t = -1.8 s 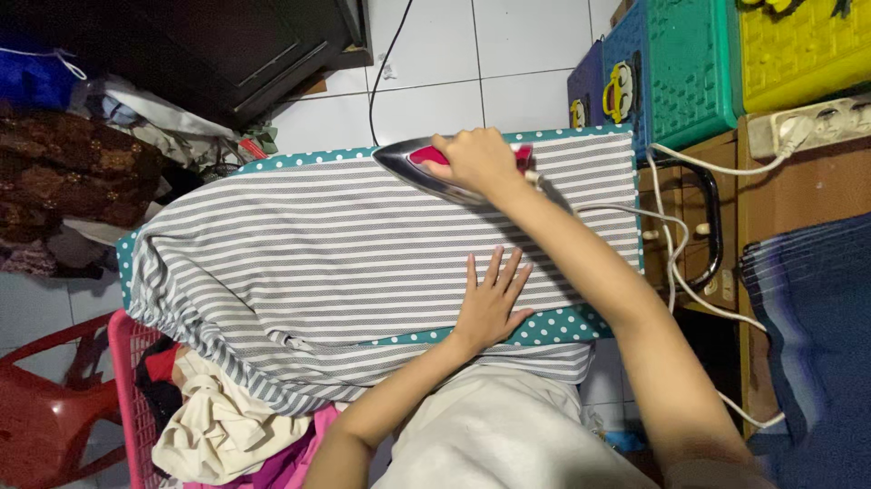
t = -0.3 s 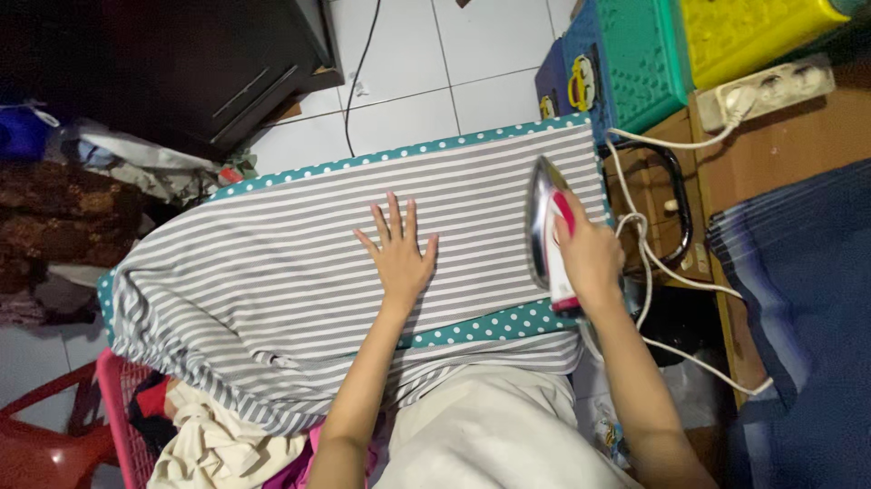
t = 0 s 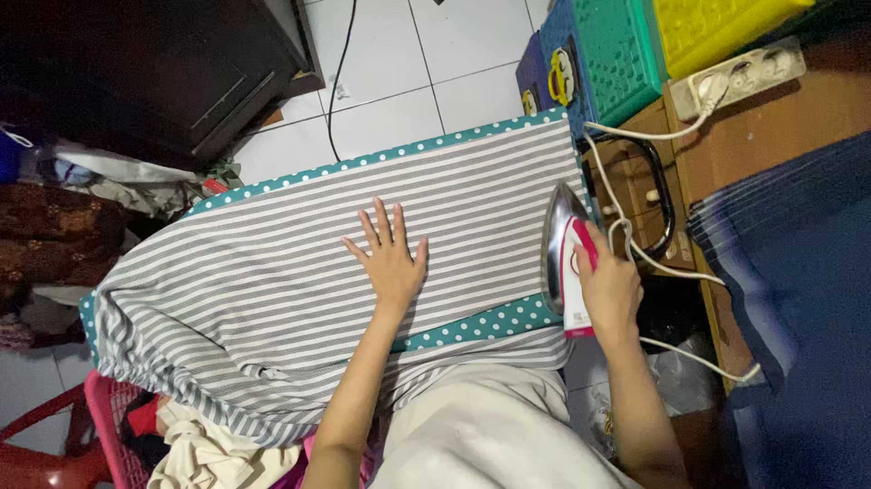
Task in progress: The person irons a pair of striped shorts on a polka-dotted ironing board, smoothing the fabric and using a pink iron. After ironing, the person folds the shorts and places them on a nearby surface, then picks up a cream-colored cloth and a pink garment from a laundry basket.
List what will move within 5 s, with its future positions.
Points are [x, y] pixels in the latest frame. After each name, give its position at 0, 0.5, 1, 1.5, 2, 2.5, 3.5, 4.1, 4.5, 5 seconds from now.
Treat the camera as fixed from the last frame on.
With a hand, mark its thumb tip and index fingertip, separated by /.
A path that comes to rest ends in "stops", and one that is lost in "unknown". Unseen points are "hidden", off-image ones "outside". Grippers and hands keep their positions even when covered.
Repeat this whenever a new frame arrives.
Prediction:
pink and white iron: [572, 261] [616, 218] [634, 199] stops
grey and white striped shorts: [333, 276] [333, 276] [333, 276] [333, 276] [333, 276] [331, 277] [261, 292] [268, 299] [295, 271] [300, 262]
left hand: [425, 238]/[397, 203] [490, 273]/[475, 232] [493, 274]/[480, 233] [495, 276]/[482, 234] [472, 292]/[465, 252] [364, 338]/[334, 297] [399, 208]/[375, 175] [309, 317]/[272, 298] [293, 255]/[256, 232] [358, 303]/[335, 266]
right hand: [576, 248]/[588, 223] [628, 186]/[637, 170] [647, 169]/[663, 151] [639, 169]/[655, 150] [585, 215]/[606, 189] [450, 298]/[446, 263] [434, 302]/[426, 261] [460, 264]/[460, 257] [418, 176]/[413, 167] [471, 228]/[483, 202]

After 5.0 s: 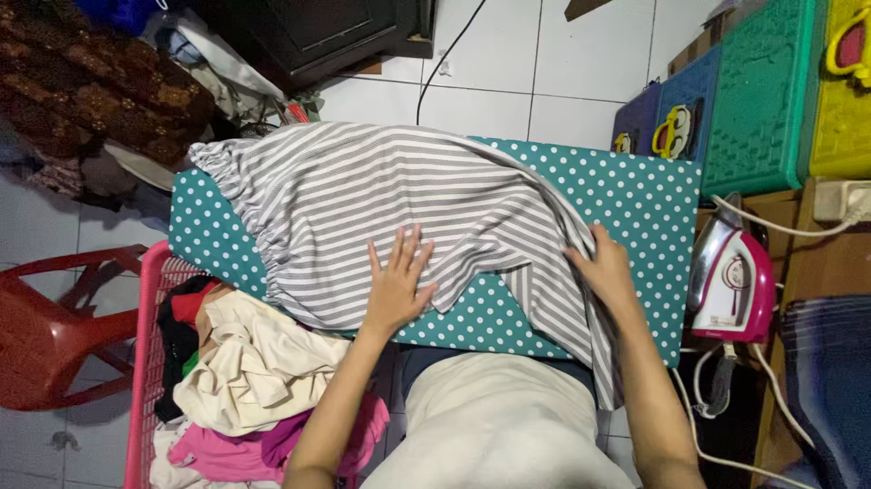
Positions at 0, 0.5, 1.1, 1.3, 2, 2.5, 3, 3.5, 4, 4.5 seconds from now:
grey and white striped shorts: [401, 224] [433, 231] [441, 239] [438, 243] [434, 244] [421, 238] [421, 231] [408, 229] [432, 232] [432, 225]
left hand: [437, 283]/[432, 240] [401, 322]/[399, 269] [371, 280]/[344, 246] [357, 266]/[324, 238] [350, 253]/[310, 227] [329, 267]/[291, 250] [396, 246]/[379, 212] [395, 261]/[405, 234] [397, 255]/[398, 225] [382, 263]/[384, 226]
right hand: [566, 251]/[586, 231] [668, 238]/[684, 223] [501, 307]/[495, 263] [509, 340]/[501, 295] [415, 273]/[406, 234] [482, 245]/[482, 208] [518, 252]/[538, 219] [574, 240]/[583, 219] [637, 309]/[663, 282] [641, 215]/[668, 189]

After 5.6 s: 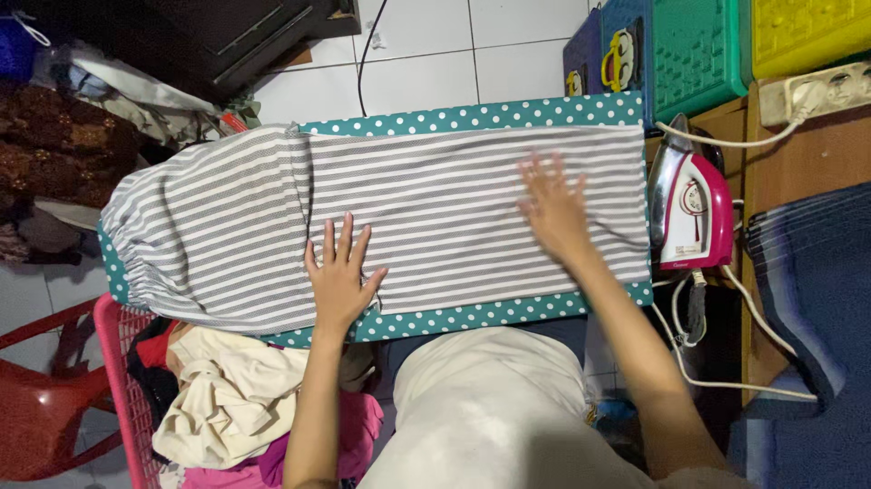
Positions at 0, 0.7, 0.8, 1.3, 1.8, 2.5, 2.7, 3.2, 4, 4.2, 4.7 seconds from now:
pink and white iron: [690, 204] [690, 204] [690, 204] [690, 204] [681, 199] [673, 266] [569, 264] [515, 191] [601, 207] [604, 256] [631, 191]
left hand: [387, 268]/[369, 228] [373, 257]/[364, 242] [380, 250]/[369, 249] [407, 251]/[400, 212] [403, 246]/[397, 207] [404, 246]/[400, 208] [403, 246]/[397, 208] stops
right hand: [520, 200]/[521, 161] [482, 258]/[484, 217] [484, 258]/[482, 218] [595, 196]/[616, 160] [691, 196]/[736, 173] [687, 265]/[715, 223] [577, 282]/[579, 243] [516, 184]/[517, 151] [616, 200]/[624, 169] [618, 254]/[627, 221] [643, 184]/[652, 146]

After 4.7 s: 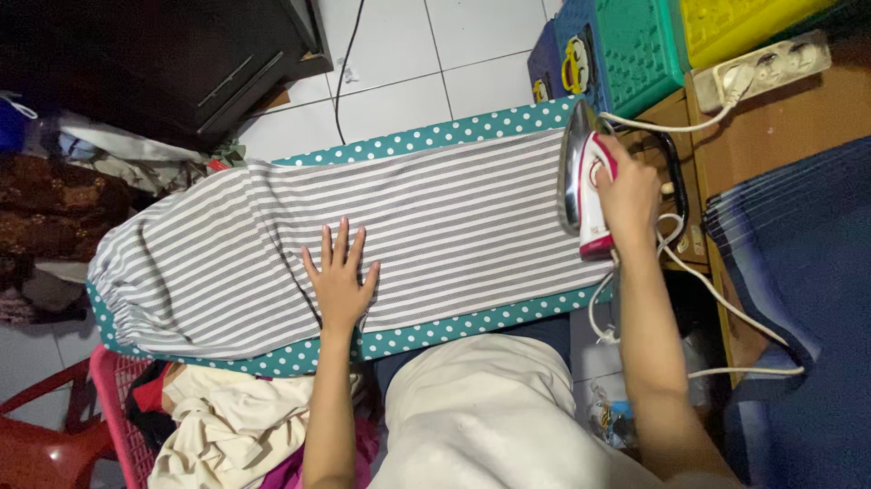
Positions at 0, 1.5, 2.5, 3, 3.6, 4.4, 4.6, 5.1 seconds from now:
pink and white iron: [589, 181] [540, 276] [480, 295] [595, 253] [569, 191] [441, 162] [422, 164] [434, 225]
left hand: [378, 262]/[364, 227] [359, 302]/[351, 266] [379, 266]/[364, 234] [418, 297]/[414, 258] [419, 293]/[397, 251] [403, 283]/[364, 254] [402, 282]/[360, 254] [387, 292]/[345, 268]
right hand: [599, 172]/[601, 135] [556, 287]/[533, 266] [487, 301]/[468, 288] [608, 253]/[631, 237] [584, 185]/[583, 169] [453, 165]/[446, 142] [432, 167]/[426, 145] [446, 225]/[432, 209]

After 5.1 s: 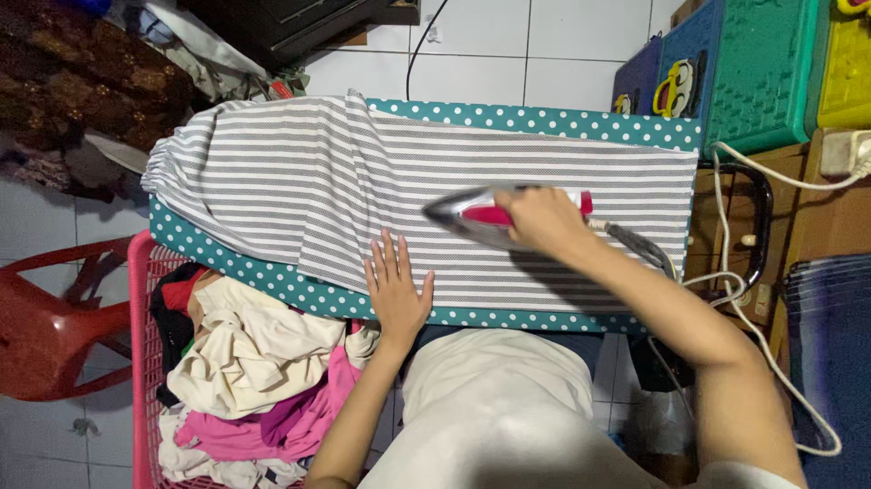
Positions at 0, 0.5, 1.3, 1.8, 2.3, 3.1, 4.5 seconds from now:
pink and white iron: [504, 217] [510, 168] [525, 285] [577, 210] [556, 222] [659, 218] [531, 185]
grey and white striped shorts: [408, 211] [408, 211] [416, 202] [433, 201] stops
left hand: [433, 270]/[399, 235] [423, 279]/[394, 244] [433, 224]/[439, 199] [471, 226]/[451, 185] [472, 226]/[454, 187] [477, 229]/[454, 188] [489, 261]/[441, 218]
right hand: [513, 219]/[502, 199] [526, 163]/[521, 143] [532, 304]/[527, 279] [596, 208]/[597, 192] [566, 223]/[572, 203] [686, 216]/[691, 200] [540, 187]/[532, 160]

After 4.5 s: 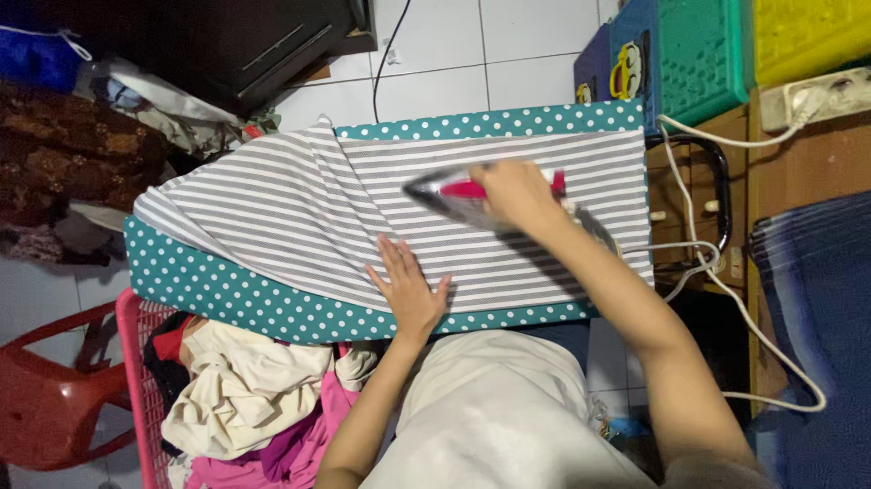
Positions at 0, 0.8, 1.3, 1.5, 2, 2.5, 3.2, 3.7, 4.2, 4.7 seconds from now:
pink and white iron: [480, 196] [609, 268] [603, 196] [635, 196] [689, 207] [701, 215] stops
grey and white striped shorts: [389, 224] [389, 224] [389, 224] [389, 224] [389, 224] [389, 224] [392, 212] [387, 234] [401, 247] [411, 248]
left hand: [453, 273]/[400, 238] [460, 277]/[441, 236] [460, 279]/[439, 238] [459, 278]/[438, 237] [458, 279]/[438, 237] [450, 277]/[426, 239] [294, 265]/[290, 234] [356, 291]/[357, 288] [454, 366]/[452, 357] [509, 334]/[523, 322]
right hand: [490, 196]/[479, 171] [622, 270]/[633, 255] [626, 192]/[634, 180] [660, 193]/[670, 179] [722, 203]/[731, 199] [565, 232]/[589, 184] [546, 264]/[536, 252] [593, 299]/[599, 297] [613, 316]/[650, 324] [601, 270]/[609, 259]

